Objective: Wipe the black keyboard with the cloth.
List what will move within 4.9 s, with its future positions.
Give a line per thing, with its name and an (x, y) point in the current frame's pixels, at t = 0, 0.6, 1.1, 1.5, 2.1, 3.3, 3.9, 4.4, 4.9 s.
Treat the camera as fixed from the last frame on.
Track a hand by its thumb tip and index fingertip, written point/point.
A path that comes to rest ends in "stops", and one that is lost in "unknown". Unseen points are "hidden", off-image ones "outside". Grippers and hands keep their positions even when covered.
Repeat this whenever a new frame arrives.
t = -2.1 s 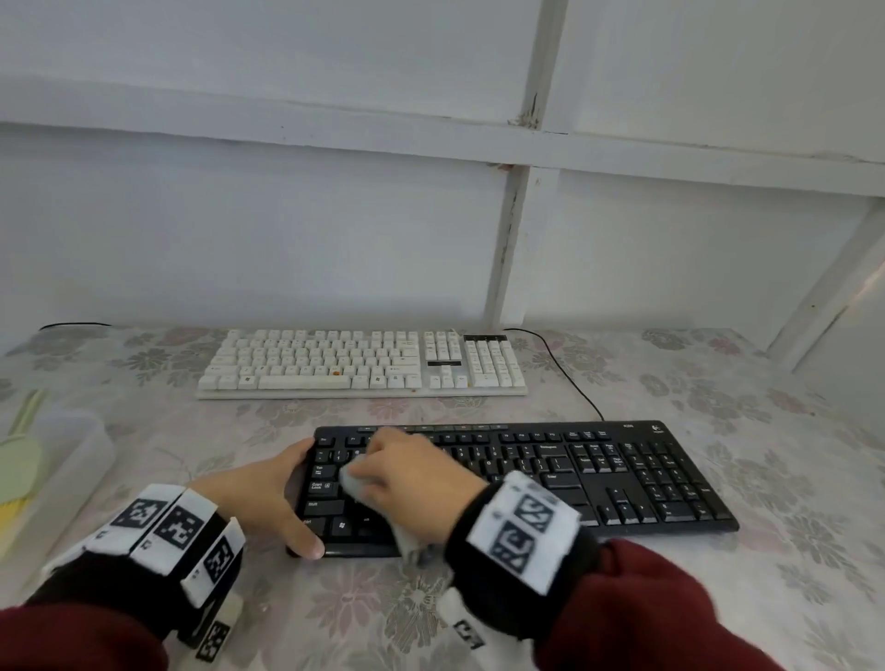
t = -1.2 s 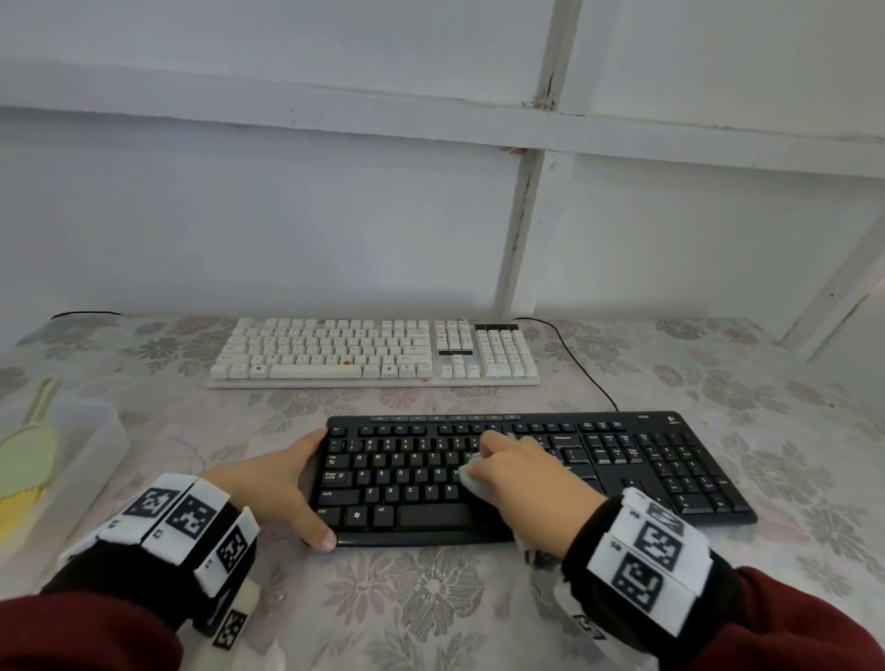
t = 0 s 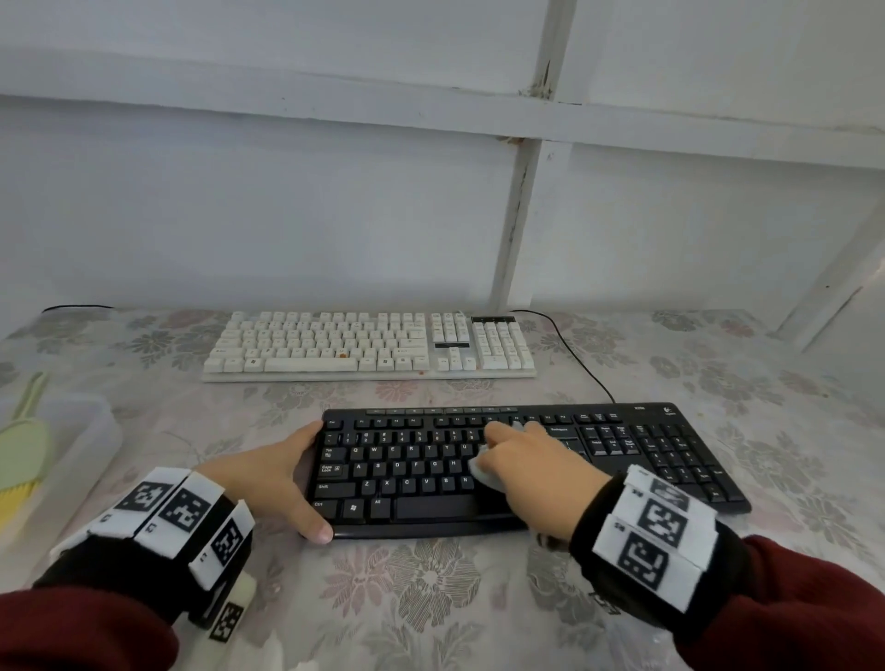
grey cloth: (485, 472) (548, 472) (497, 464) (525, 471) (601, 472) (672, 460) (698, 464) (692, 457) (709, 466)
right hand: (525, 467)/(512, 492) (570, 472)/(546, 478) (510, 462)/(508, 478) (553, 474)/(522, 481) (608, 465)/(594, 475) (677, 448)/(680, 464) (697, 457)/(703, 471) (665, 439)/(668, 458) (697, 447)/(701, 462)

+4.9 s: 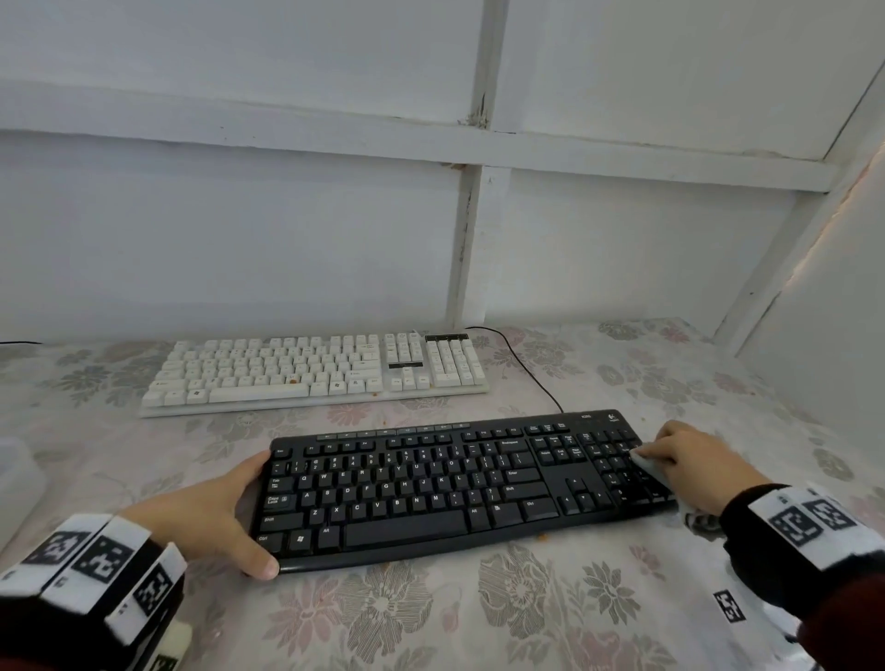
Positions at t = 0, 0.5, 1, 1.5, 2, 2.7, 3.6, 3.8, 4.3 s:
grey cloth: (650, 468) (303, 517) (333, 520) (302, 513) (355, 518) (456, 505) (434, 508) (483, 506) (576, 475)
right hand: (638, 450)/(644, 464) (334, 510)/(320, 524) (368, 514)/(344, 520) (313, 506)/(311, 520) (383, 518)/(375, 525) (486, 501)/(469, 520) (458, 505)/(450, 525) (481, 499)/(481, 522) (559, 459)/(549, 471)

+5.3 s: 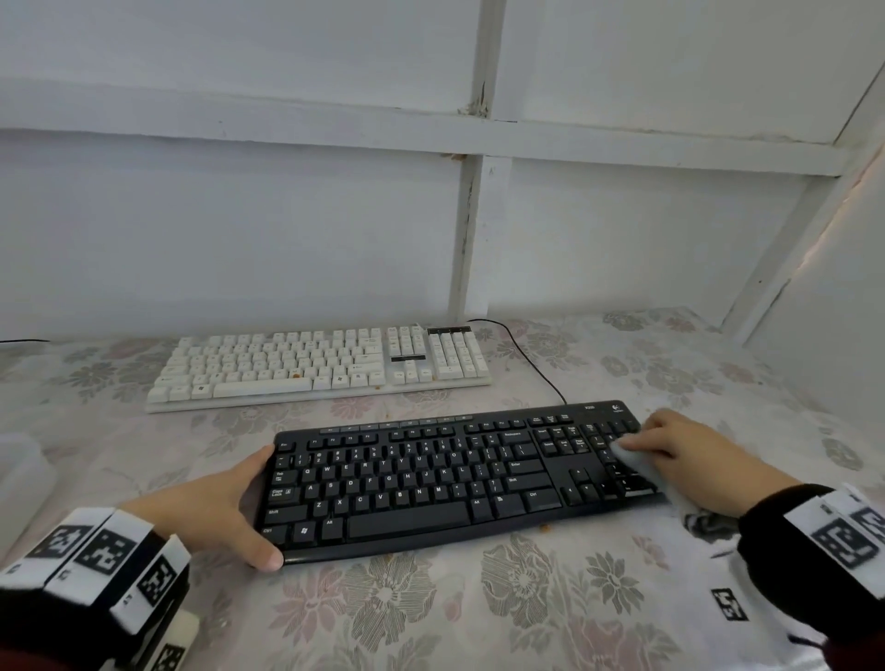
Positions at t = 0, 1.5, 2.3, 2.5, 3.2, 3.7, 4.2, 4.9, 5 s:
grey cloth: (640, 463) (266, 545) (422, 515) (407, 505) (360, 535) (398, 512) (474, 514) (484, 513) (507, 514)
right hand: (603, 445)/(610, 460) (278, 535)/(271, 540) (439, 504)/(446, 525) (410, 492)/(433, 508) (387, 515)/(390, 536) (389, 497)/(406, 513) (486, 518)/(479, 519) (493, 515)/(488, 523) (509, 520)/(510, 519)

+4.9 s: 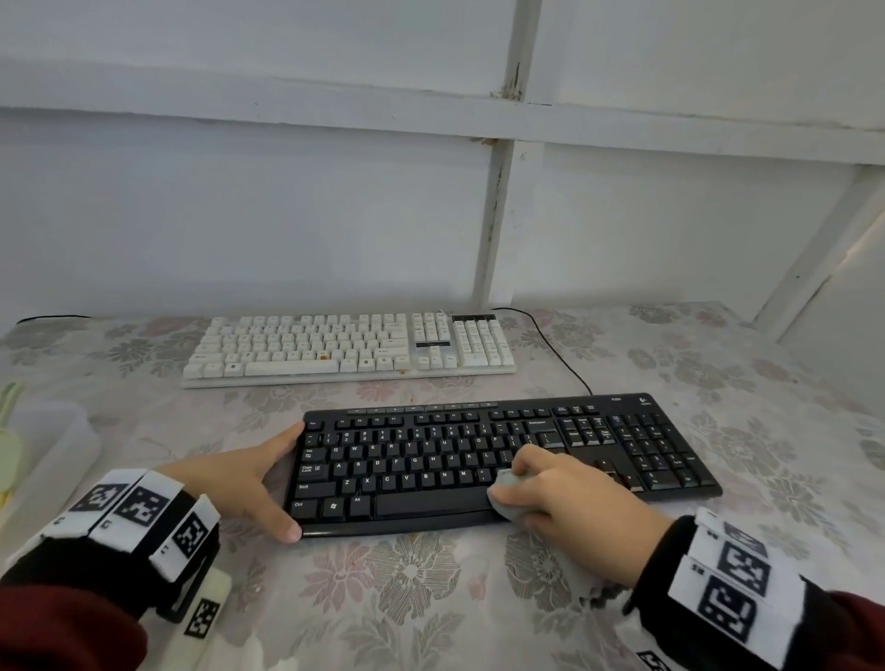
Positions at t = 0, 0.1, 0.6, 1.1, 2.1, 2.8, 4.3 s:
grey cloth: (509, 498) (532, 499) (596, 488) (659, 481) (697, 480) (683, 440) (741, 485)
left hand: (294, 549)/(327, 428) (296, 546)/(329, 426) (292, 549)/(317, 425) (291, 549)/(320, 429) (291, 550)/(325, 427) (292, 550)/(317, 428) (299, 529)/(303, 451)
right hand: (519, 500)/(513, 507) (534, 506)/(535, 505) (576, 491)/(573, 495) (656, 476)/(667, 499) (690, 479)/(686, 481) (671, 413)/(654, 400) (699, 474)/(678, 429)

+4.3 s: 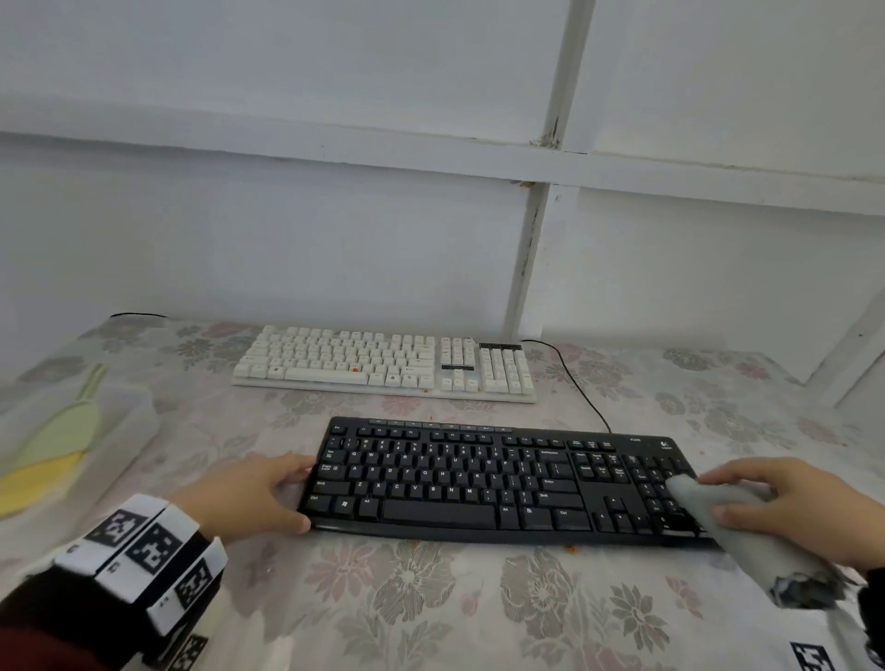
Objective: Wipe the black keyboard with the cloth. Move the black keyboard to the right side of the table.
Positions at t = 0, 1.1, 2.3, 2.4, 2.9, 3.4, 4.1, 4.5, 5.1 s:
grey cloth: (751, 537) (120, 419) (48, 439) (39, 464) (37, 503) (37, 503) hidden hidden hidden
green hand brush with yellow bristles: (55, 443) (55, 443) outside outside outside (71, 435) (93, 434) stops
left hand: (312, 521)/(326, 451) (21, 431)/(66, 374) outside outside (14, 364)/(34, 351) (51, 411)/(99, 382) (147, 395)/(176, 366) (332, 453)/(351, 418) (349, 530)/(332, 444)
right hand: (711, 523)/(687, 471) (125, 393)/(150, 360) (54, 404)/(93, 383) (46, 420)/(76, 414) (127, 417)/(117, 428) (94, 438)/(125, 419) (319, 432)/(357, 392) (585, 466)/(603, 431) (668, 538)/(672, 491)

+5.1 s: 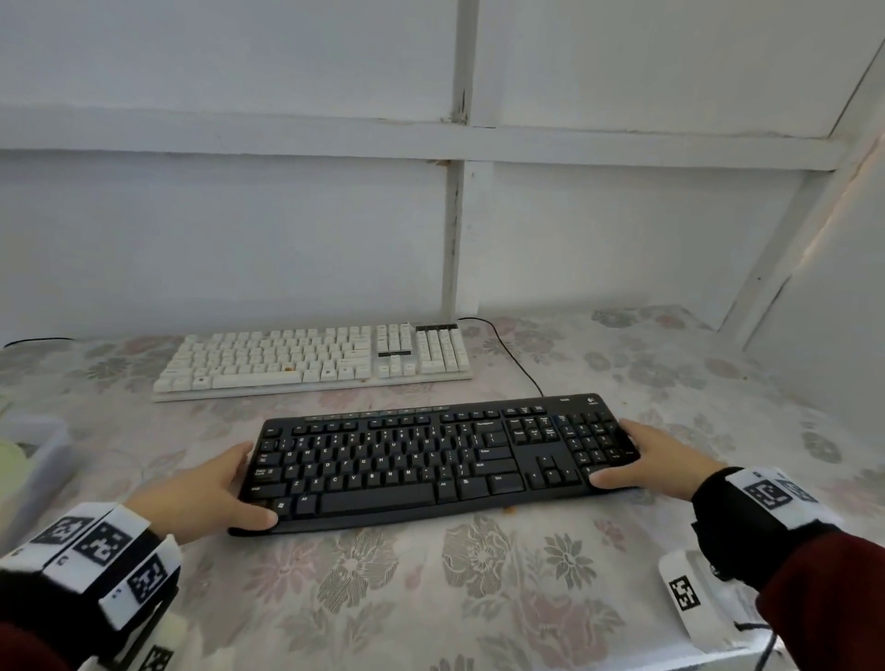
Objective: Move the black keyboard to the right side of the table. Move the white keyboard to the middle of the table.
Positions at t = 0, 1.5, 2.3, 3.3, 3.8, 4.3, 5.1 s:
black keyboard: (445, 461) (625, 354) (595, 342) stops
left hand: (285, 531)/(266, 448) (540, 386)/(503, 352) (515, 373)/(471, 342) (492, 349)/(478, 321) (362, 365)/(349, 336) (223, 372)/(205, 344) (205, 397)/(183, 370)
right hand: (593, 485)/(595, 442) (751, 372)/(737, 351) (704, 355)/(699, 339) (692, 351)/(697, 339) (578, 352)/(584, 319) (439, 359)/(463, 334) (431, 377)/(449, 356)

